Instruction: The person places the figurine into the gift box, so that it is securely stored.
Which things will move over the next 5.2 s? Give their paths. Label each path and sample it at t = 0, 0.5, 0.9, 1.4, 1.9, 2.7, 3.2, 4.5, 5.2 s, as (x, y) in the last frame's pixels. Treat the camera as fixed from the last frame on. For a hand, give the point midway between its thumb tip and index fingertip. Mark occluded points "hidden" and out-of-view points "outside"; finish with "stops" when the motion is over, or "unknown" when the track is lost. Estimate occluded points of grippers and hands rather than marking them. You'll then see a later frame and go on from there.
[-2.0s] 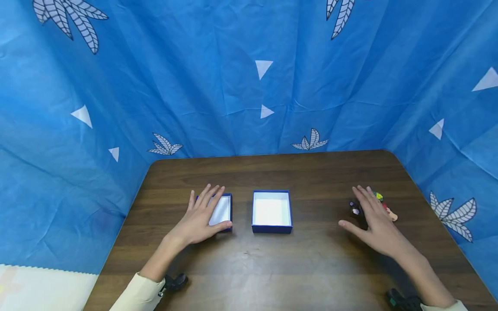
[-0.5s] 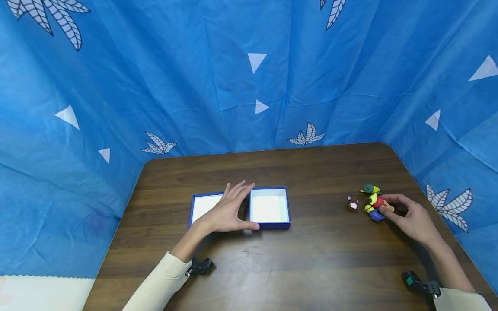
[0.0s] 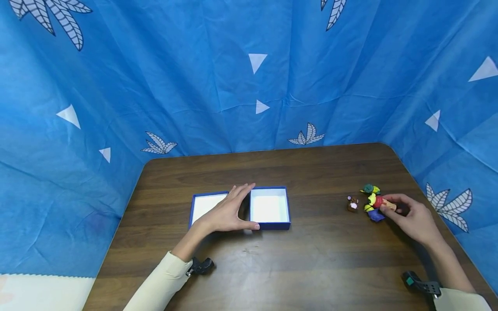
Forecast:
red ice cream cone figurine: (381, 203) (383, 200) (384, 197) (385, 194) (386, 193) (392, 193) (392, 195) (388, 193) (382, 191)
right hand: (386, 204) (388, 202) (393, 200) (394, 192) (391, 196) (393, 190) (388, 194) stops

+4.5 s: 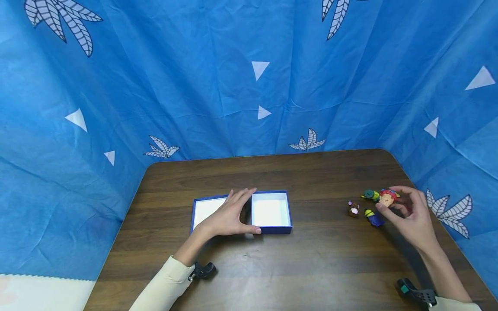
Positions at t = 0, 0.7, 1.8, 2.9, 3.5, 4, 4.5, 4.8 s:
red ice cream cone figurine: (388, 197) (382, 195) (365, 195) (324, 194) (302, 195) (285, 199) (272, 204) (265, 207)
right hand: (389, 199) (386, 199) (370, 200) (327, 197) (304, 197) (286, 202) (272, 207) (265, 210)

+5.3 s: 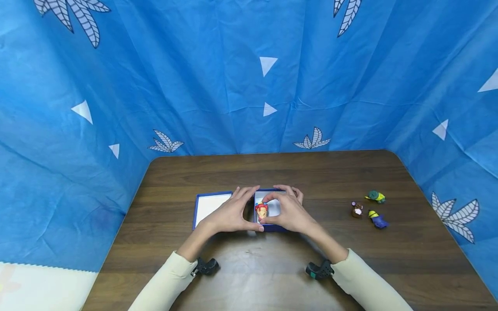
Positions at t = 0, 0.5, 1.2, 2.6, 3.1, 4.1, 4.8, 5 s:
right hand: (261, 215) (260, 217) (262, 218) (349, 200) (360, 207) (360, 211) stops

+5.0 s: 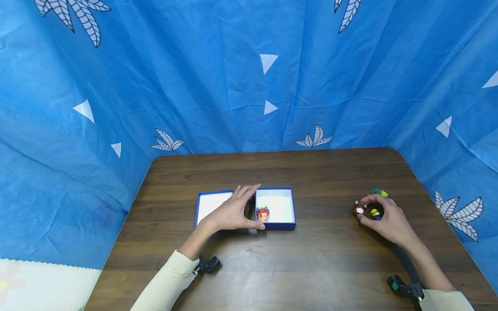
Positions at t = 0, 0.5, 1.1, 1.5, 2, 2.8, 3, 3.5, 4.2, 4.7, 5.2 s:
small brown and white figurine: (360, 207) (360, 205) (357, 204) (354, 203) (345, 205) (333, 203) (329, 200) (315, 198) (304, 198) (297, 200) (286, 201)
right hand: (363, 212) (362, 209) (358, 208) (355, 208) (346, 210) (334, 207) (330, 204) (317, 202) (305, 201) (297, 203) (287, 204)

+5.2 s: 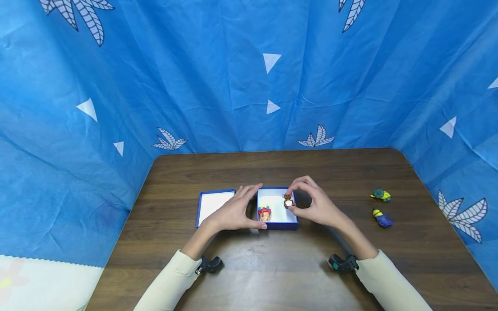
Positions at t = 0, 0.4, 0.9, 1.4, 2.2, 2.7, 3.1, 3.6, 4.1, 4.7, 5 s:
small brown and white figurine: (288, 200) (284, 201) (279, 203) (277, 204) (276, 211) (276, 212) (275, 213) stops
right hand: (289, 204) (284, 203) (279, 206) (277, 207) (276, 214) (276, 210) (277, 213) (276, 214) (277, 215) (282, 206) (294, 201)

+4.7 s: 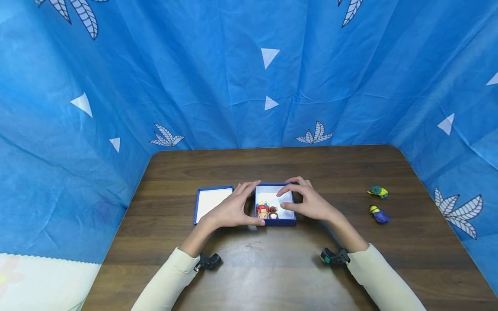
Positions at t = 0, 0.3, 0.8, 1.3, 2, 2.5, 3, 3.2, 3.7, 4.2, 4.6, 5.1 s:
blue and yellow figurine: (379, 214) (379, 214) (379, 214) (379, 214) (379, 214) (380, 214) (382, 207) (384, 204) (388, 199) stops
right hand: (280, 203) (292, 198) (325, 199) (362, 206) (379, 216) (382, 218) (386, 211) (389, 208) (392, 202) (394, 204) (392, 206) (389, 200)

